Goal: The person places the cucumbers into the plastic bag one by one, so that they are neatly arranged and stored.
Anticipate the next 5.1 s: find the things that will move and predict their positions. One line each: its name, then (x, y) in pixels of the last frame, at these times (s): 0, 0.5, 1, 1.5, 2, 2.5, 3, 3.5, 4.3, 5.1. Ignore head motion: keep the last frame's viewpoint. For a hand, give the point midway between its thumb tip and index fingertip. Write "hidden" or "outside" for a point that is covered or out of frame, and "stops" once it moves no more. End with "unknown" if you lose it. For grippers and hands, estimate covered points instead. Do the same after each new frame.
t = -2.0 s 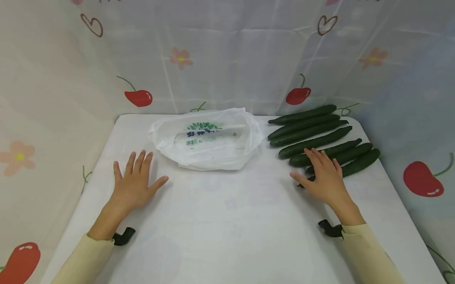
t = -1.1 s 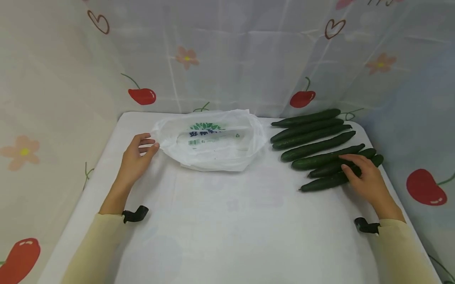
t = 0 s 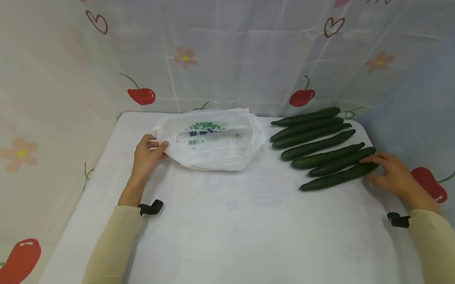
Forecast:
long dark green cucumber: (339, 178) (339, 178) (338, 178) (337, 180) (332, 181) (327, 178) (321, 175) (315, 170) (298, 162) (273, 145)
right hand: (365, 170) (364, 172) (364, 174) (364, 177) (360, 180) (357, 180) (353, 177) (347, 173) (331, 163) (306, 151)

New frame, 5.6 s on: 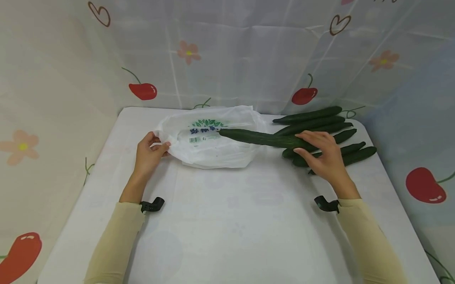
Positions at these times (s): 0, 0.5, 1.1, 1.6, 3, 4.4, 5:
long dark green cucumber: (267, 140) (257, 139) (241, 130) (230, 128) (206, 136) (226, 131) (224, 131)
right hand: (299, 144) (289, 141) (274, 129) (257, 124) (229, 133) (255, 132) (270, 143)

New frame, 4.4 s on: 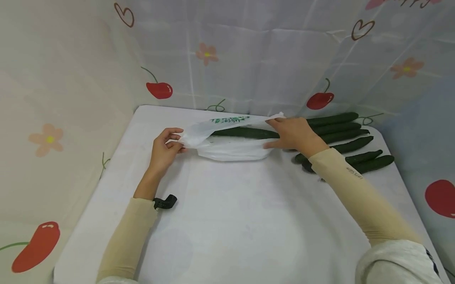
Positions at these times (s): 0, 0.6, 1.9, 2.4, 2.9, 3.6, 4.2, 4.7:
white plastic bag with green logo: (229, 139) (233, 138) (237, 136) stops
slender dark green cucumber: (361, 168) (361, 168) (354, 170) (355, 169) (357, 172) (354, 172) (353, 169) (352, 168)
right hand: (269, 135) (284, 147) (372, 161) (373, 166) (373, 170) (370, 171) stops

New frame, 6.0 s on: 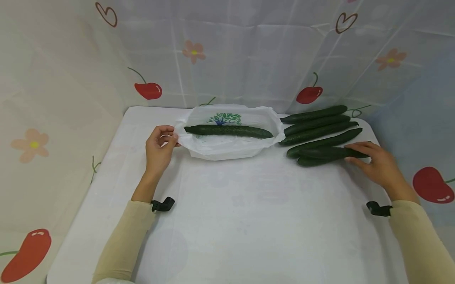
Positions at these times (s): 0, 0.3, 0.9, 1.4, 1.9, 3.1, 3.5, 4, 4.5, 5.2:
slender dark green cucumber: (333, 153) (328, 151) (319, 144) (311, 138) (296, 132) (259, 127) (249, 129) (234, 129) (222, 132) (218, 137)
right hand: (349, 154) (345, 152) (335, 146) (326, 141) (312, 134) (281, 127) (268, 127) (252, 128) (242, 131) (225, 135)

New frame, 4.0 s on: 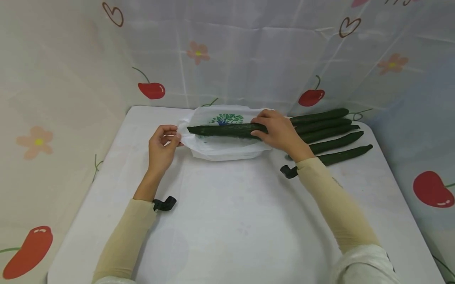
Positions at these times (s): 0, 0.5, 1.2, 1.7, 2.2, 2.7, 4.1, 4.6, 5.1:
slender dark green cucumber: (237, 130) (225, 133) (221, 137) (224, 141) stops
right hand: (254, 129) (244, 132) (228, 136) (239, 132) (266, 131) (305, 141) (343, 156) stops

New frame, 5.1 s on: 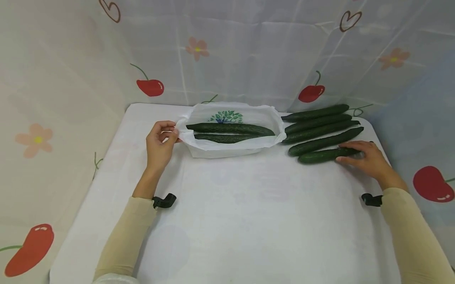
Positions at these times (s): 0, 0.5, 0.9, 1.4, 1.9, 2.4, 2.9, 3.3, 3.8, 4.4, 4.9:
thick dark green cucumber: (335, 154) (335, 156) (336, 158) (336, 158) (337, 160) (334, 156) (335, 149) (328, 143) (314, 135) (289, 125) (273, 121)
right hand: (341, 153) (341, 157) (339, 158) (340, 158) (341, 161) (341, 158) (342, 151) (336, 145) (320, 137) (298, 127) (284, 122)

